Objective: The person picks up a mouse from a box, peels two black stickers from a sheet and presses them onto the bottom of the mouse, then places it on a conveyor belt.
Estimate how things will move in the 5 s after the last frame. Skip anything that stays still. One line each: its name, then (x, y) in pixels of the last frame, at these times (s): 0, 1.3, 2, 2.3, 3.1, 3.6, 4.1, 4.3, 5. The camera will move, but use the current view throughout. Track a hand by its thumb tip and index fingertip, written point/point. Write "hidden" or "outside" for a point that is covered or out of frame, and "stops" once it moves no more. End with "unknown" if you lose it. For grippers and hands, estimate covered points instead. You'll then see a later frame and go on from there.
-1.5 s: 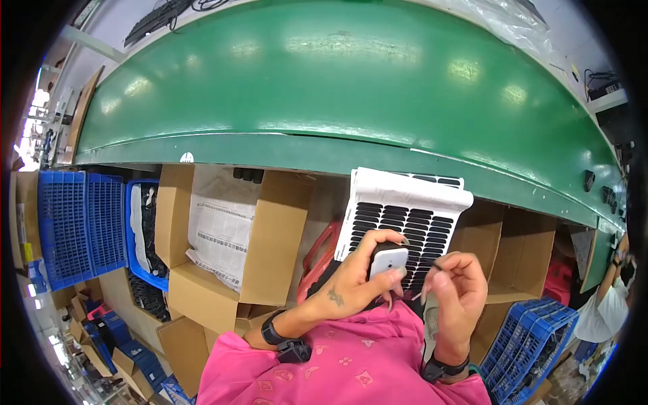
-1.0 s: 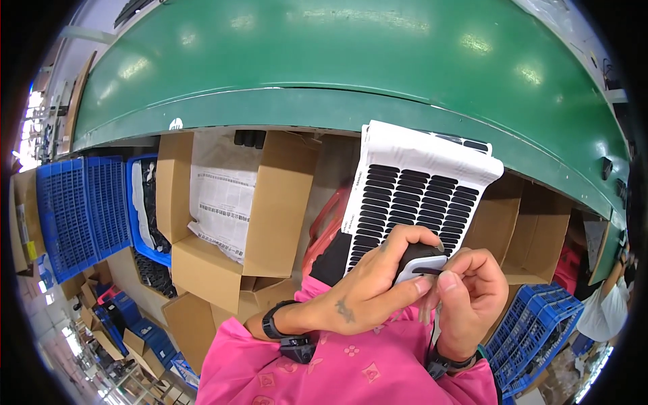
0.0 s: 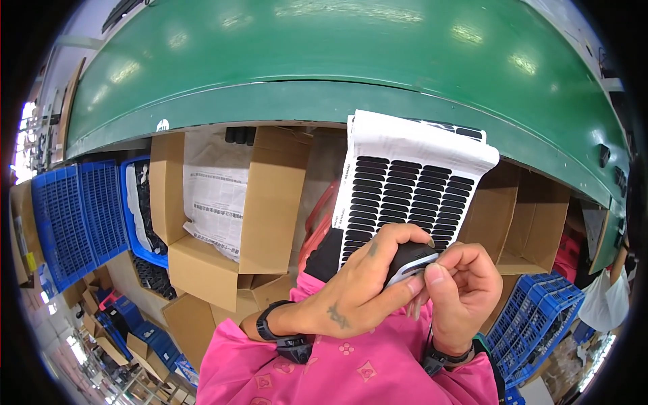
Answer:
black mouse with pale underside: (411, 264) (397, 248) (392, 255) (381, 280) (387, 284) (381, 284) (386, 285) (385, 285) (369, 257)
black oblong sticker: (415, 268) (400, 252) (393, 254) (383, 256) (391, 263) (388, 263) (389, 265) (388, 264) hidden
left hand: (414, 282)/(422, 233) (400, 263)/(400, 216) (399, 271)/(400, 226) (387, 276)/(401, 240) (363, 255)/(401, 238) (358, 251)/(401, 241) (329, 246)/(402, 239) (313, 245)/(403, 241) (379, 263)/(371, 225)
right hand: (432, 268)/(441, 262) (408, 259)/(424, 239) (408, 267)/(422, 252) (409, 279)/(424, 245) (411, 277)/(421, 245) (405, 281)/(417, 245) (409, 280)/(421, 245) (408, 279)/(419, 246) (392, 269)/(399, 241)

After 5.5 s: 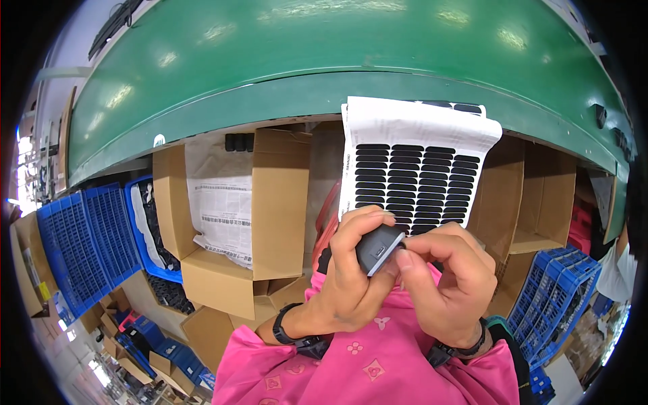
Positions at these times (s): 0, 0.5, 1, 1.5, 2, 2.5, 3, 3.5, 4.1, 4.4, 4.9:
black mouse with pale underside: (379, 250) (387, 253) (394, 250) (395, 249) (401, 251) (402, 252) (401, 257) (396, 245) (399, 249) (397, 250) (395, 258)
black oblong sticker: hidden (388, 257) (392, 254) (396, 250) (404, 250) (405, 248) (402, 243) (398, 234) (400, 244) (398, 244) (396, 236)
left hand: (391, 257)/(376, 214) (394, 277)/(386, 212) (398, 272)/(393, 213) (393, 264)/(394, 214) (397, 266)/(401, 215) (397, 265)/(401, 214) (398, 262)/(406, 214) (389, 249)/(394, 201) (394, 263)/(398, 212) (392, 263)/(398, 214) (388, 249)/(407, 218)
right hand: (401, 255)/(412, 243) (410, 257)/(417, 247) (414, 252)/(424, 241) (412, 252)/(425, 246) (420, 252)/(433, 242) (421, 247)/(435, 235) (436, 236)/(445, 228) (418, 243)/(421, 217) (419, 242)/(431, 240) (419, 239)/(431, 238) (438, 231)/(438, 218)

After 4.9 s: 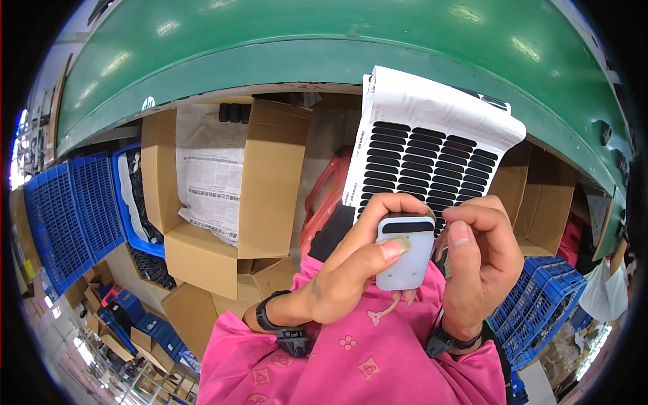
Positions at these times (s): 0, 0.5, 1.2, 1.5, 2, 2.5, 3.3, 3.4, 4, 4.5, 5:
black mouse with pale underside: (404, 251) (402, 226) (408, 242) (407, 240) (402, 250) (405, 250) (374, 220) (373, 214) (379, 170) (378, 169) (409, 220)
black oblong sticker: (407, 227) (408, 223) (412, 232) (411, 233) (405, 226) (407, 230) (378, 221) (343, 224) (355, 198) (372, 201) hidden
black oblong sticker: hidden hidden hidden hidden hidden hidden hidden hidden hidden (452, 156) (430, 213)
left hand: (401, 241)/(418, 208) (402, 240)/(401, 191) (407, 251)/(415, 198) (402, 252)/(408, 198) (398, 241)/(414, 205) (401, 246)/(413, 204) (378, 245)/(378, 173) (380, 236)/(379, 166) (297, 154)/(383, 129) (365, 171)/(380, 140) (400, 238)/(408, 169)
right hand: (452, 226)/(453, 212) (426, 230)/(437, 218) (430, 237)/(445, 235) (430, 231)/(443, 231) (439, 231)/(445, 217) (429, 229)/(440, 216) (407, 234)/(418, 217) (406, 227)/(416, 210) (435, 151)/(446, 132) (450, 166)/(455, 166) (450, 221)/(469, 201)

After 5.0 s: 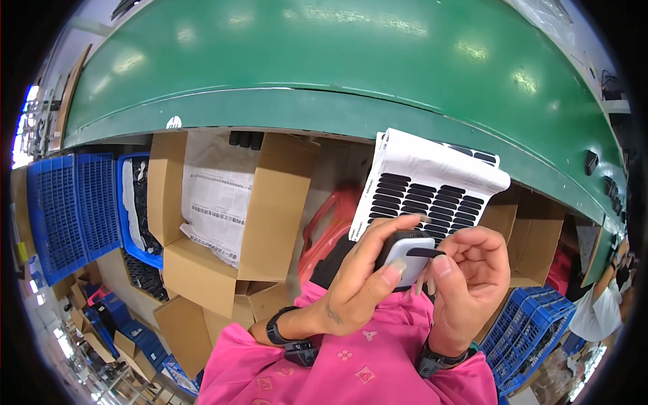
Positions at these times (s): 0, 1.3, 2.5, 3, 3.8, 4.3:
black mouse with pale underside: (407, 257) (410, 256) (403, 253) (398, 248) (400, 249) (395, 246)
black oblong sticker: (425, 252) (424, 250) (416, 250) (408, 238) (404, 237) (404, 224)
left hand: (400, 272)/(409, 214) (403, 268)/(415, 226) (403, 272)/(404, 220) (394, 259)/(402, 217) (394, 255)/(406, 215) (386, 233)/(408, 210)
right hand: (441, 259)/(457, 244) (438, 260)/(449, 248) (428, 251)/(438, 239) (433, 242)/(443, 226) (417, 230)/(423, 242) (436, 230)/(425, 238)

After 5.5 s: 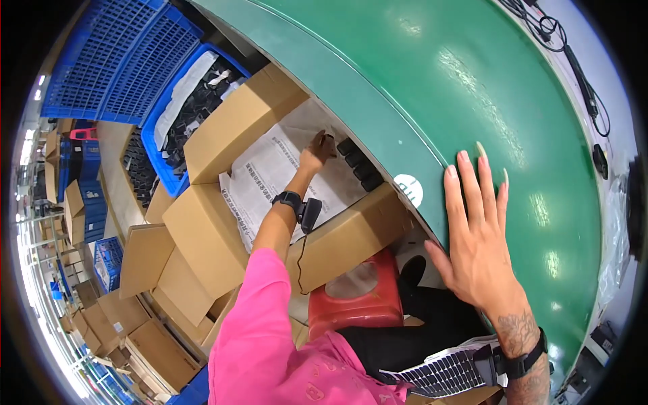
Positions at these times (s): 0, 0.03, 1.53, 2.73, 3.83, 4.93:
black mouse with pale underside: (327, 146) (306, 145) (321, 137) hidden hidden hidden
black mouse with pale underside: hidden hidden hidden (548, 357) (459, 376) (532, 343)
left hand: (333, 140)/(321, 128) (319, 137)/(309, 127) (320, 141)/(312, 138) (428, 376)/(422, 375) (456, 369)/(466, 339) (252, 282)/(235, 263)
right hand: (443, 244)/(457, 169) (440, 246)/(453, 169) (446, 250)/(438, 193) (546, 346)/(541, 355) (472, 365)/(487, 359) (448, 394)/(443, 390)

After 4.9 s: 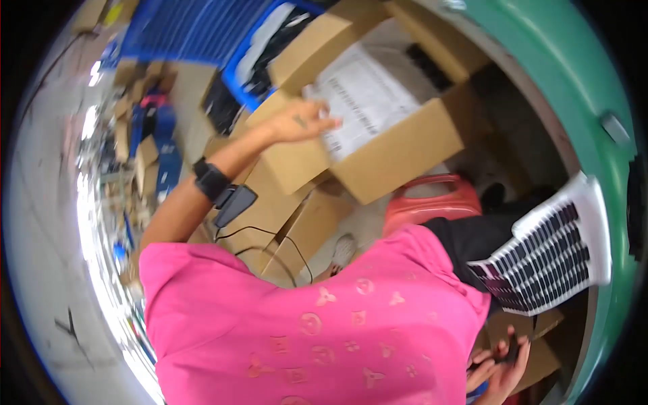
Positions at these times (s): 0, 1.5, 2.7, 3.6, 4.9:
left hand: (343, 129)/(329, 121) (342, 225)/(355, 228) (450, 293)/(424, 281) (435, 307)/(454, 296) (443, 300)/(463, 276)
right hand: (526, 341)/(520, 335) (493, 362)/(498, 339) (469, 303)/(461, 301) (456, 302)/(456, 301) (465, 300)/(462, 300)

